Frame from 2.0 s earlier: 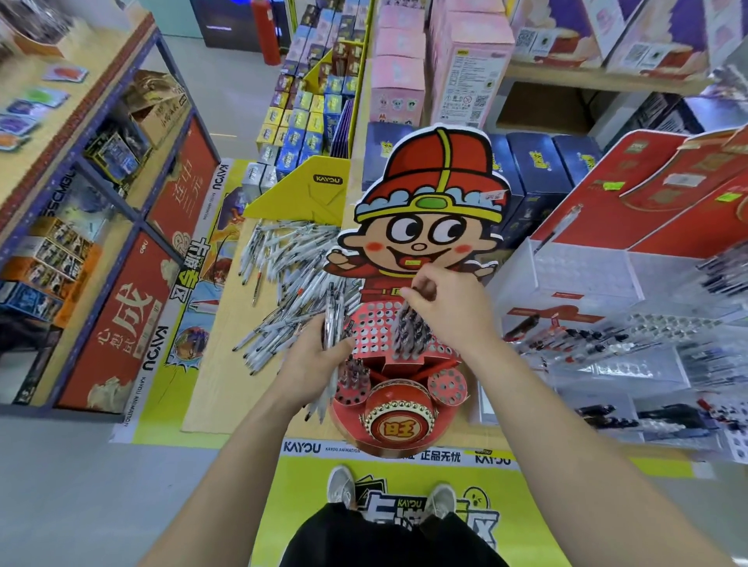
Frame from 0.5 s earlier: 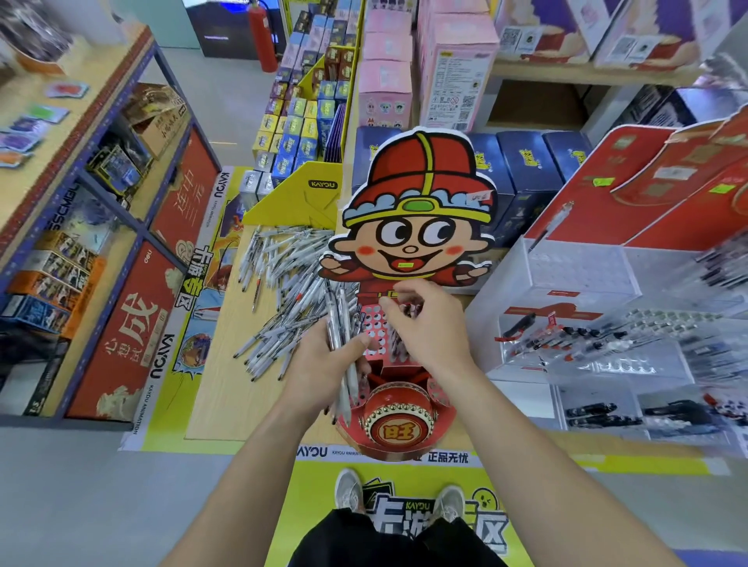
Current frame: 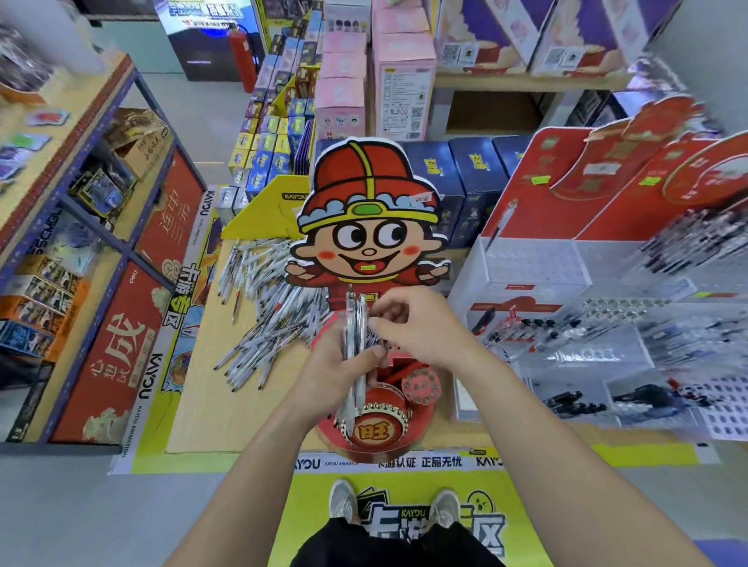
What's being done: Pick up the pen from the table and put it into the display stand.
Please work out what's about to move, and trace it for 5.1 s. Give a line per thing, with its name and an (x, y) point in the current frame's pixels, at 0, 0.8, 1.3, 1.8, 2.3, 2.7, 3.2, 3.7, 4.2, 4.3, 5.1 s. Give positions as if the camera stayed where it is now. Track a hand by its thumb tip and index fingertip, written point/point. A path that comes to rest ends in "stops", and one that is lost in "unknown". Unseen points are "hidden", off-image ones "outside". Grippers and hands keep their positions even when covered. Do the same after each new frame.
bunch of pens: (354, 354) (318, 354) (324, 361) (324, 367) (321, 362) (323, 363) (357, 355) (324, 359) (336, 365) (335, 365) (325, 363)
black-tipped pen: (363, 327) (378, 281) (400, 332) (401, 333) (391, 335) (391, 336) hidden hidden hidden hidden hidden
black-tipped pen: hidden hidden hidden hidden hidden hidden (378, 346) (433, 287) (401, 323) (400, 324) (390, 331)
left hand: (380, 348)/(375, 340) (342, 345)/(336, 345) (347, 354)/(348, 363) (344, 348)/(352, 368) (338, 348)/(354, 361) (343, 351)/(347, 350) (377, 343)/(382, 334) (341, 343)/(347, 342) (356, 355)/(350, 362) (352, 356)/(347, 358) (344, 349)/(336, 368)
right hand: (371, 319)/(367, 316) (403, 252)/(399, 242) (416, 316)/(411, 303) (411, 325)/(402, 314) (397, 333)/(389, 321) (396, 336)/(391, 321) (383, 324)/(378, 315) (448, 263)/(446, 252) (406, 302)/(403, 298) (405, 302)/(401, 298) (392, 315)/(387, 314)

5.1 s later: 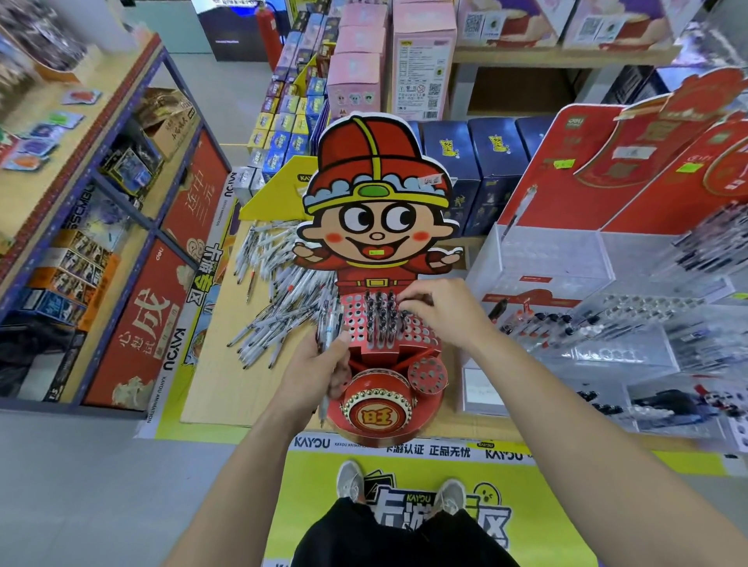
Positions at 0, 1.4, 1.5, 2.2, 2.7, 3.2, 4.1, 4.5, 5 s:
bunch of pens: (328, 346) (380, 319) (382, 316) (677, 385) outside outside outside outside outside
white pen: hidden (397, 333) (422, 314) outside outside outside outside outside outside
left hand: (348, 333)/(339, 352) (391, 319)/(396, 326) (392, 318)/(397, 321) (685, 395)/(682, 400) outside outside outside outside outside
right hand: (399, 302)/(395, 300) (414, 303)/(414, 305) (444, 289)/(445, 289) outside outside outside outside outside outside

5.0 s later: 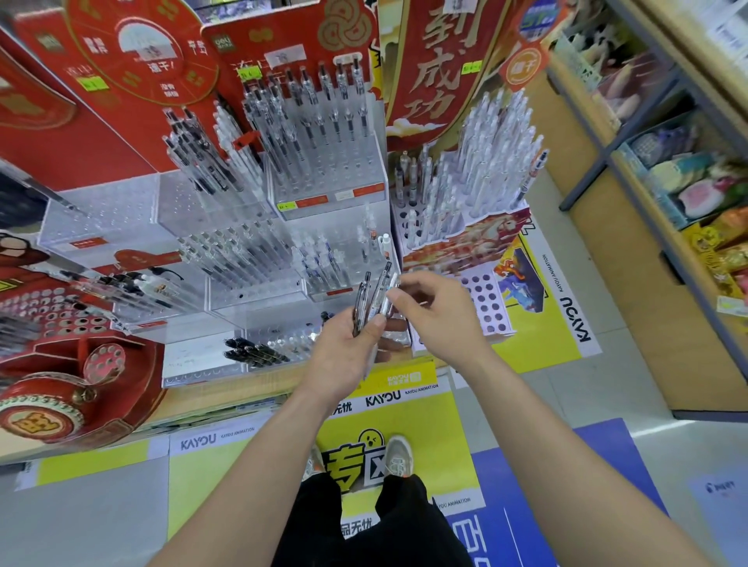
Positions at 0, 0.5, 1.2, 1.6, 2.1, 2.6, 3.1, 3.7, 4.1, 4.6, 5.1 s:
bunch of pens: (369, 306) (356, 315) (370, 308) (369, 306) (380, 299) (381, 307) (215, 308) outside outside outside outside
white pen: (387, 302) (457, 267) (454, 273) (449, 273) hidden hidden hidden hidden hidden hidden hidden
black-tipped pen: hidden hidden hidden hidden hidden (390, 301) (249, 235) outside outside outside outside
left hand: (379, 314)/(395, 312) (365, 326)/(375, 324) (359, 312)/(380, 317) (359, 310)/(377, 317) (380, 310)/(384, 315) (378, 314)/(389, 316) (214, 318)/(231, 318) outside outside outside outside
right hand: (392, 290)/(392, 291) (464, 256)/(469, 254) (452, 271)/(460, 282) (450, 275)/(456, 287) (428, 282)/(430, 285) (394, 295)/(403, 286) (245, 216)/(244, 196) outside outside outside outside

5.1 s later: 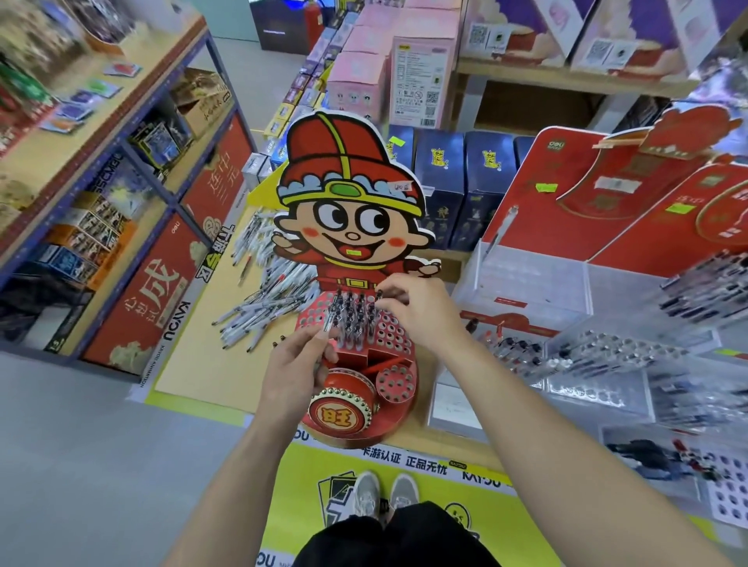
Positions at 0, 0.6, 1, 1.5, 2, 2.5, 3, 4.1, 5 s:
left hand: (322, 333)/(336, 344) (321, 333)/(338, 338) (317, 337)/(336, 337) (320, 337)/(338, 346) (305, 313)/(320, 304) (292, 315)/(300, 303) (309, 339)/(313, 323) (301, 337)/(308, 318) (200, 347)/(205, 312)
right hand: (377, 301)/(375, 294) (377, 300)/(374, 297) (377, 295)/(372, 298) (378, 300)/(374, 299) (312, 279)/(313, 276) (314, 283)/(318, 279) (324, 297)/(328, 292) (315, 310)/(328, 299) (231, 322)/(251, 313)

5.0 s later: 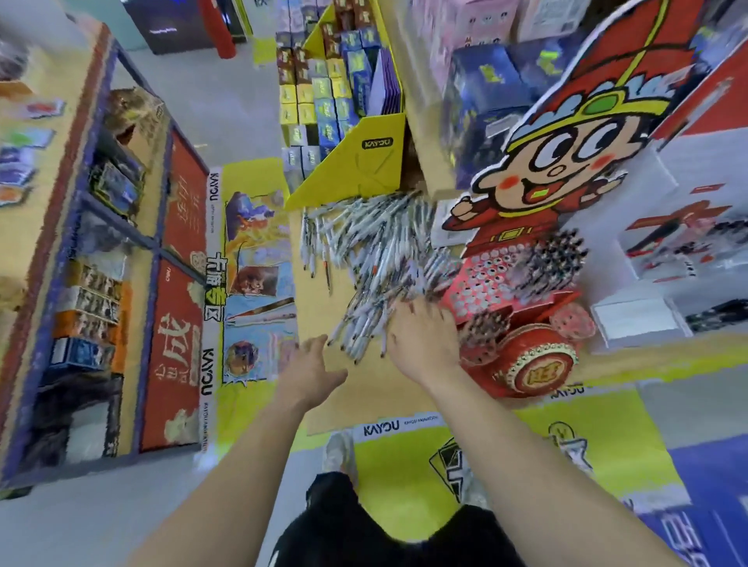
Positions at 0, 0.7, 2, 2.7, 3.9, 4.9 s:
handful of pens: (362, 324) (359, 323) (362, 324) (357, 327) (345, 332) (349, 342)
left hand: (347, 370)/(322, 334) (345, 350)/(347, 312) (362, 317)/(348, 316) (363, 328)/(355, 308) (357, 332)/(353, 327) (368, 342)/(373, 329)
right hand: (393, 326)/(400, 310) (371, 323)/(380, 309) (380, 334)/(381, 326) (378, 341)/(375, 324) (377, 344)/(376, 332) (356, 320)/(363, 318)

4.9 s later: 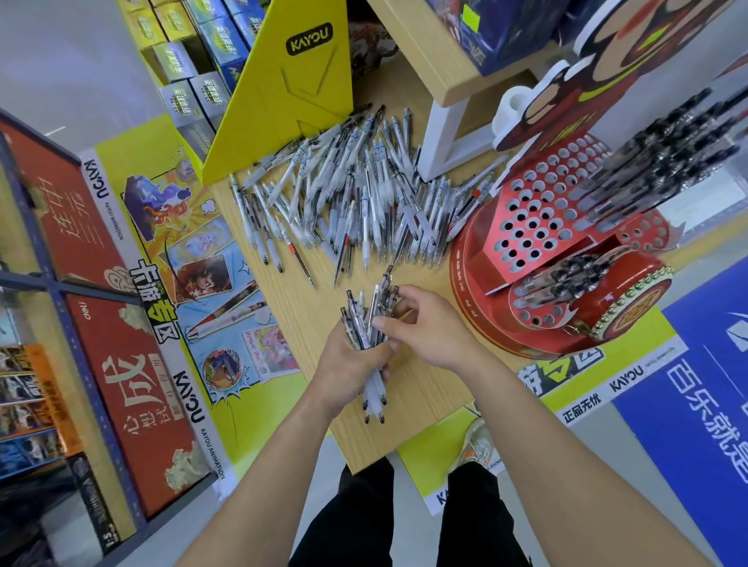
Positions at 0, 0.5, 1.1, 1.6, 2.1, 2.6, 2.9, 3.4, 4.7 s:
handful of pens: (369, 348) (367, 334) (420, 329) (478, 318) (509, 289) (549, 291) (514, 279) (524, 292) (549, 286)
black-tipped pen: (387, 316) (396, 325) (474, 306) (740, 297) outside (737, 133) (671, 168) hidden hidden
left hand: (397, 340)/(395, 321) (390, 322)/(392, 306) (460, 314)/(457, 305) (536, 307)/(489, 288) (562, 269)/(511, 279) (574, 259)/(565, 257) (552, 255)/(510, 265) (558, 266)/(530, 262) (584, 260)/(574, 255)
right hand: (371, 318)/(378, 312) (392, 296)/(396, 282) (470, 261)/(488, 242) outside outside outside/(744, 63) (670, 110)/(670, 121) (634, 149)/(633, 145) (705, 101)/(727, 71)

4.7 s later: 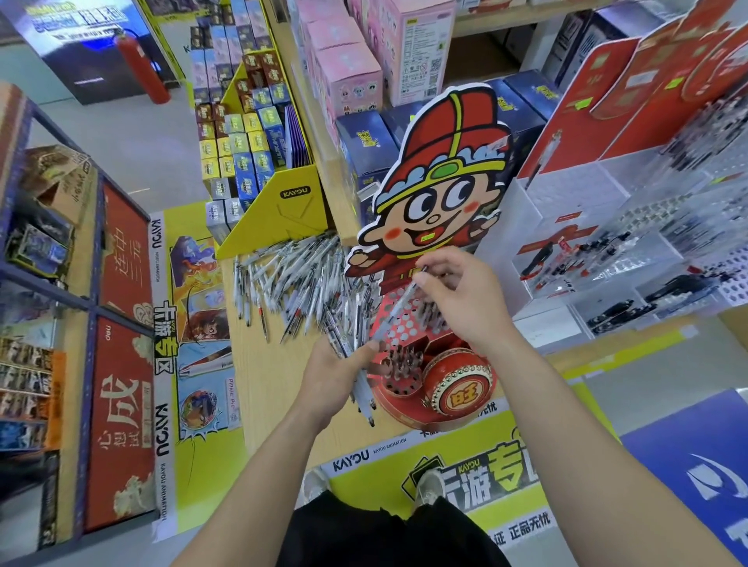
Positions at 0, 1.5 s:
handful of pens: (356, 354) (343, 361)
black-tipped pen: (396, 309) (422, 287)
left hand: (375, 343)/(377, 340) (363, 349)/(358, 349)
right hand: (417, 275)/(415, 265) (419, 254)/(427, 254)

